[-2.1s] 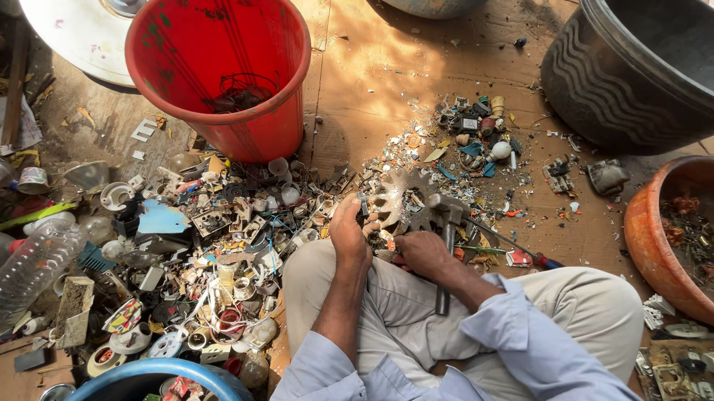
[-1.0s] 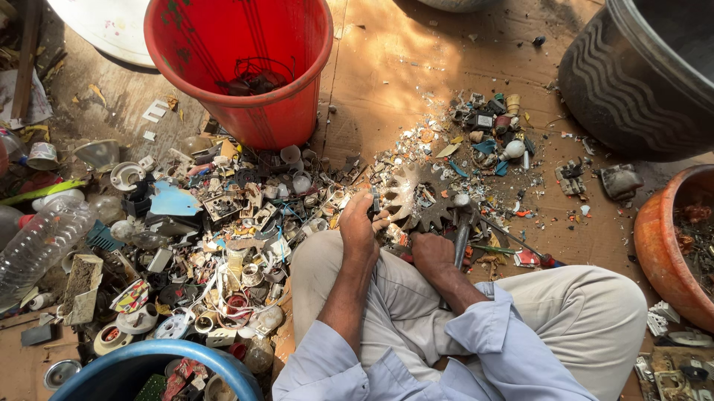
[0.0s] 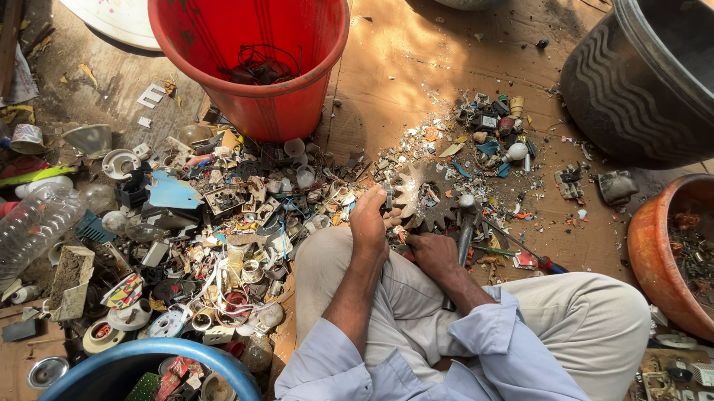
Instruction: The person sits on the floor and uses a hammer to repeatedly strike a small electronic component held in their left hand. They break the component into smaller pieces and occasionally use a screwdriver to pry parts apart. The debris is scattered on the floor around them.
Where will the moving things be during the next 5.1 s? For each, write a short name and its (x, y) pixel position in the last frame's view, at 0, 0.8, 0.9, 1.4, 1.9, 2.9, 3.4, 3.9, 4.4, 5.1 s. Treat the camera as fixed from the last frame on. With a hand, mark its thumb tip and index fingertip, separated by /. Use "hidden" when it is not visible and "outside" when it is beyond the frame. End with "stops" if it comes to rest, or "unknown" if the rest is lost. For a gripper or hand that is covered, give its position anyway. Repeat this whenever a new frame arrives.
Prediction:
small black electronic component: (387, 200) (382, 204) (381, 204) (381, 202) (380, 201) (359, 199) (302, 189) (372, 202) (404, 220) hidden
left hand: (380, 193)/(383, 185) (375, 197)/(383, 189) (373, 195)/(381, 189) (374, 194)/(381, 187) (373, 195)/(382, 188) (353, 191)/(354, 182) (316, 186)/(295, 174) (383, 201)/(380, 193) (403, 208)/(403, 214) (328, 172)/(313, 168)
right hand: (406, 249)/(409, 243) (426, 234)/(425, 232) (431, 232)/(429, 233) (406, 249)/(410, 250) (406, 250)/(413, 248) (430, 251)/(422, 240) (398, 244)/(394, 237) (415, 230)/(415, 225) (439, 227)/(437, 212) (451, 232)/(470, 225)

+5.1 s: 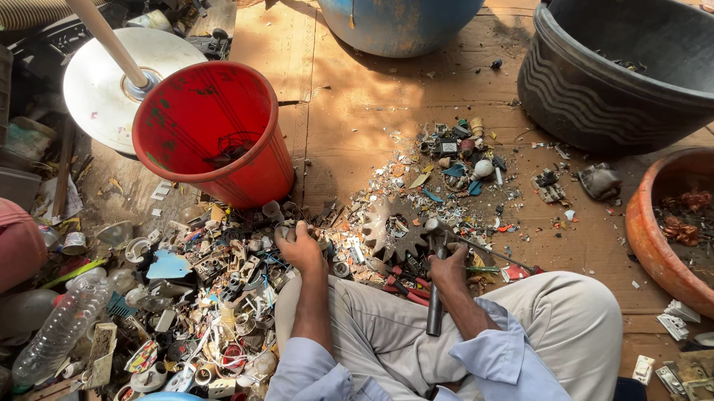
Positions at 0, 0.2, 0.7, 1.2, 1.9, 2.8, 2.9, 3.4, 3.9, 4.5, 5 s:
steel hammer with dark handle: (438, 258) (438, 259) (439, 259) (435, 258) (437, 259) (438, 259) (438, 260) (438, 259) (439, 258) (415, 236) (416, 225)
small black electronic component: hidden hidden hidden hidden hidden hidden hidden hidden (348, 233) (365, 229) (365, 228)
left hand: (299, 224)/(288, 223) (339, 228)/(335, 222) (358, 236)/(355, 243) (338, 227)/(339, 227) (349, 242)/(346, 245) (353, 242)/(350, 240) (353, 238)/(352, 237) (351, 227)/(348, 237) (359, 232)/(360, 229) (373, 232)/(370, 230) (374, 231)/(369, 234)
right hand: (430, 258)/(450, 248) (429, 258)/(449, 248) (431, 258)/(451, 248) (430, 260)/(428, 262) (428, 261)/(428, 263) (426, 261)/(427, 263) (427, 262)/(428, 263) (425, 262)/(436, 258) (427, 262)/(439, 257) (407, 245)/(412, 255) (407, 240)/(413, 231)

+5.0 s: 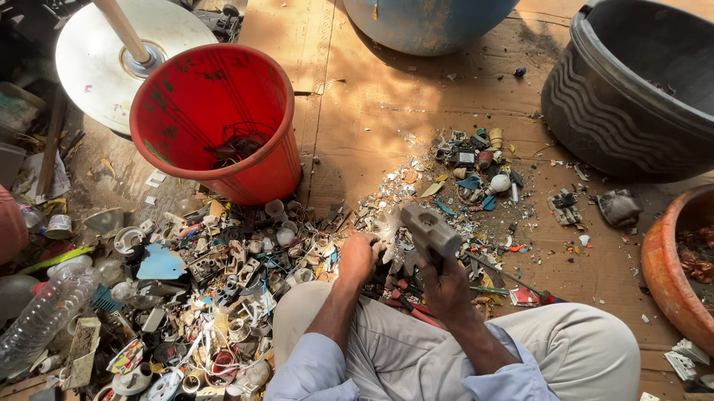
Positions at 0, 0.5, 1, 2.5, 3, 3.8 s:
steel hammer with dark handle: (434, 247) (434, 256) (434, 255) (419, 277) (411, 273) (429, 255)
small black electronic component: (374, 241) (376, 243) (375, 244) (347, 242) (344, 249) (344, 235)
left hand: (383, 244)/(377, 247) (384, 245)/(377, 249) (386, 250)/(377, 250) (354, 240)/(353, 238) stops
right hand: (423, 262)/(428, 251) (422, 268)/(422, 257) (421, 266)/(424, 260) (404, 271)/(410, 279) (404, 275)/(417, 280) (420, 254)/(427, 262)

